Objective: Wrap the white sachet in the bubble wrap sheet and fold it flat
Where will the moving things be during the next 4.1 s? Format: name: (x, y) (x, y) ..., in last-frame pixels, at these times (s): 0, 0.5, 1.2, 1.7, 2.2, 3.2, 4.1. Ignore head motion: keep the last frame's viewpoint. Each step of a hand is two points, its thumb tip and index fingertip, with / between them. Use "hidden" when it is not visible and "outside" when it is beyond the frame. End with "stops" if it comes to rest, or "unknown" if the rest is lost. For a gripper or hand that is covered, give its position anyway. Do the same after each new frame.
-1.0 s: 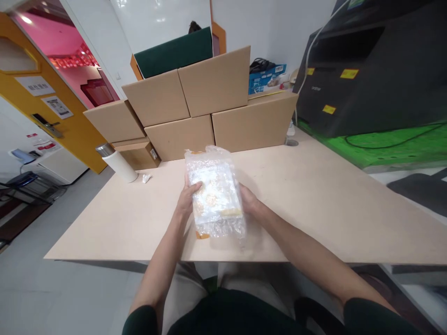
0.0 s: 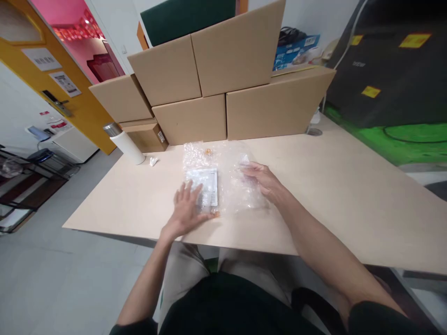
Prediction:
white sachet with yellow print: (203, 188) (200, 187) (189, 190) (173, 195) (165, 196) (188, 192) (223, 173)
clear bubble wrap sheet: (222, 178) (208, 182) (212, 184) (205, 187) (207, 186) (207, 180) (223, 169)
left hand: (210, 213)/(202, 186) (144, 206)/(137, 197) (172, 196)/(173, 203) (155, 206)/(156, 211) (152, 202)/(150, 202) (176, 188)/(169, 184) (236, 182)/(235, 171)
right hand: (240, 171)/(240, 165) (243, 172)/(245, 168) (247, 174)/(249, 173) (224, 176)/(223, 165) (163, 209)/(164, 204) (194, 187)/(199, 197) (224, 165)/(229, 165)

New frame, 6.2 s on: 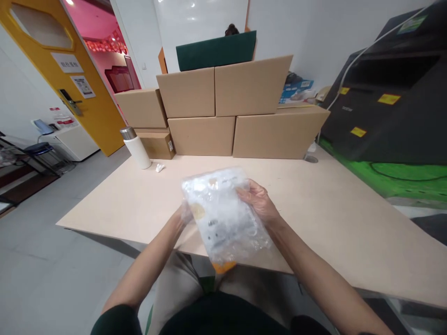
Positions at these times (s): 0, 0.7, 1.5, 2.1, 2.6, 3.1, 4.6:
white sachet with yellow print: (220, 210) (222, 190) (220, 190) (220, 192) (220, 191) (220, 190) (221, 184)
clear bubble wrap sheet: (225, 219) (222, 195) (222, 196) (221, 196) (221, 195) (222, 195) (231, 193)
left hand: (194, 180)/(202, 180) (217, 188)/(207, 174) (214, 209)/(212, 178) (209, 214)/(211, 178) (211, 206)/(212, 179) (211, 204)/(210, 176) (212, 185)/(212, 179)
right hand: (237, 190)/(238, 189) (233, 182)/(238, 173) (224, 207)/(227, 178) (227, 215)/(227, 181) (226, 209)/(228, 179) (225, 208)/(228, 178) (243, 183)/(239, 179)

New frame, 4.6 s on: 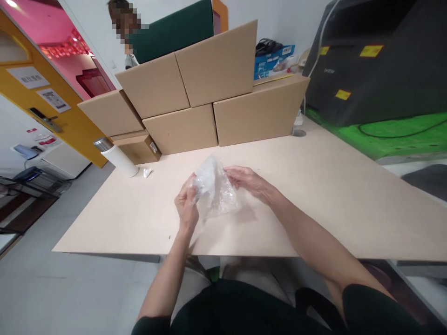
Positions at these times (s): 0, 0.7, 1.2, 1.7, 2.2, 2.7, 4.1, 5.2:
white sachet with yellow print: (205, 181) (191, 192) (194, 193) (182, 197) (166, 201) (160, 201) (201, 183) (229, 206)
clear bubble wrap sheet: (217, 189) (215, 181) (203, 184) (204, 187) (203, 187) (201, 187) (216, 177) (236, 213)
left hand: (194, 185)/(195, 178) (174, 209)/(170, 205) (154, 215)/(153, 212) (167, 206)/(170, 214) (150, 213)/(151, 219) (149, 207)/(147, 211) (194, 178)/(195, 171) (200, 171)/(216, 169)
right hand: (227, 176)/(224, 172) (237, 172)/(239, 169) (244, 175)/(244, 173) (244, 178)/(245, 175) (224, 170)/(223, 164) (160, 211)/(165, 211) (205, 179)/(204, 186) (229, 186)/(227, 183)

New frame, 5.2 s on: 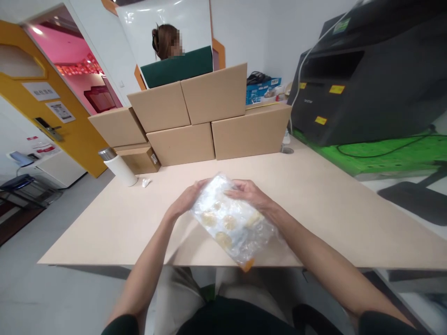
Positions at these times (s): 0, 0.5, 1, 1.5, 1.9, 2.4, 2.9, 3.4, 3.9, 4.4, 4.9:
white sachet with yellow print: (225, 214) (212, 199) (211, 199) (211, 201) (211, 200) (213, 198) (211, 198) (211, 199) (199, 203) (183, 206) (192, 206)
clear bubble wrap sheet: (232, 221) (216, 204) (217, 205) (217, 205) (215, 204) (217, 203) (217, 200) (216, 202) (216, 201) (193, 192) (213, 200)
left hand: (199, 180)/(214, 180) (200, 192)/(190, 183) (207, 214)/(199, 187) (208, 218)/(199, 188) (209, 225)/(204, 191) (202, 207)/(198, 187) (220, 219)/(217, 196) (213, 209)/(213, 201) (192, 199)/(190, 201) (171, 208)/(175, 208) (184, 216)/(179, 217)
right hand: (225, 194)/(224, 192) (218, 184)/(221, 180) (216, 215)/(215, 187) (218, 219)/(217, 188) unknown

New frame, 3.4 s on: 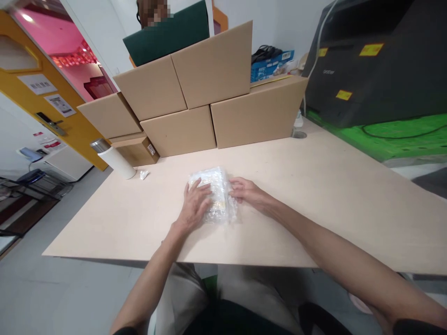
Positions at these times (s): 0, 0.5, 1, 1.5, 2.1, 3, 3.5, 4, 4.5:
white sachet with yellow print: (210, 192) (195, 197) (179, 200) (188, 199) (189, 199) (162, 207) (162, 208) (151, 209) (186, 197)
clear bubble wrap sheet: (215, 195) (214, 194) (189, 185) (210, 193) (197, 192) (201, 196) (201, 195) (194, 195) (204, 188)
left hand: (211, 202)/(212, 194) (186, 193)/(185, 196) (165, 203)/(171, 202) (179, 211)/(175, 212) (134, 228)/(122, 226) (144, 218)/(147, 225) (142, 221)/(144, 227) (142, 212)/(143, 211) (199, 202)/(200, 199)
right hand: (228, 193)/(227, 182) (232, 185)/(233, 175) (241, 169)/(242, 162) (226, 192)/(228, 185) (232, 188)/(239, 184) (237, 185)/(244, 176) (224, 180)/(225, 171) (155, 218)/(159, 216) (206, 197)/(203, 191)

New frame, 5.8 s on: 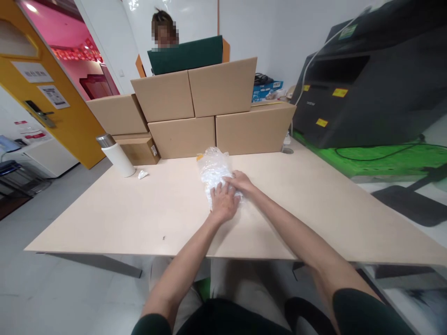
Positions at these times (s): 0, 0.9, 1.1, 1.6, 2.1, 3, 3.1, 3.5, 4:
white sachet with yellow print: (221, 186) (212, 200) (209, 194) (207, 195) (208, 198) (209, 193) (210, 193) (209, 195) (210, 190)
clear bubble wrap sheet: (220, 179) (216, 205) (212, 201) (211, 202) (212, 201) (211, 199) (212, 198) (212, 198) (215, 192)
left hand: (238, 196)/(237, 188) (195, 189)/(190, 181) (194, 185)/(184, 179) (205, 210)/(196, 185) (202, 219)/(195, 185) (213, 201)/(204, 181) (212, 202)/(202, 181) (228, 213)/(219, 189) (221, 197)/(224, 192)
right hand: (224, 177)/(229, 179) (215, 180)/(218, 186) (214, 180)/(218, 179) (211, 205)/(211, 181) unknown

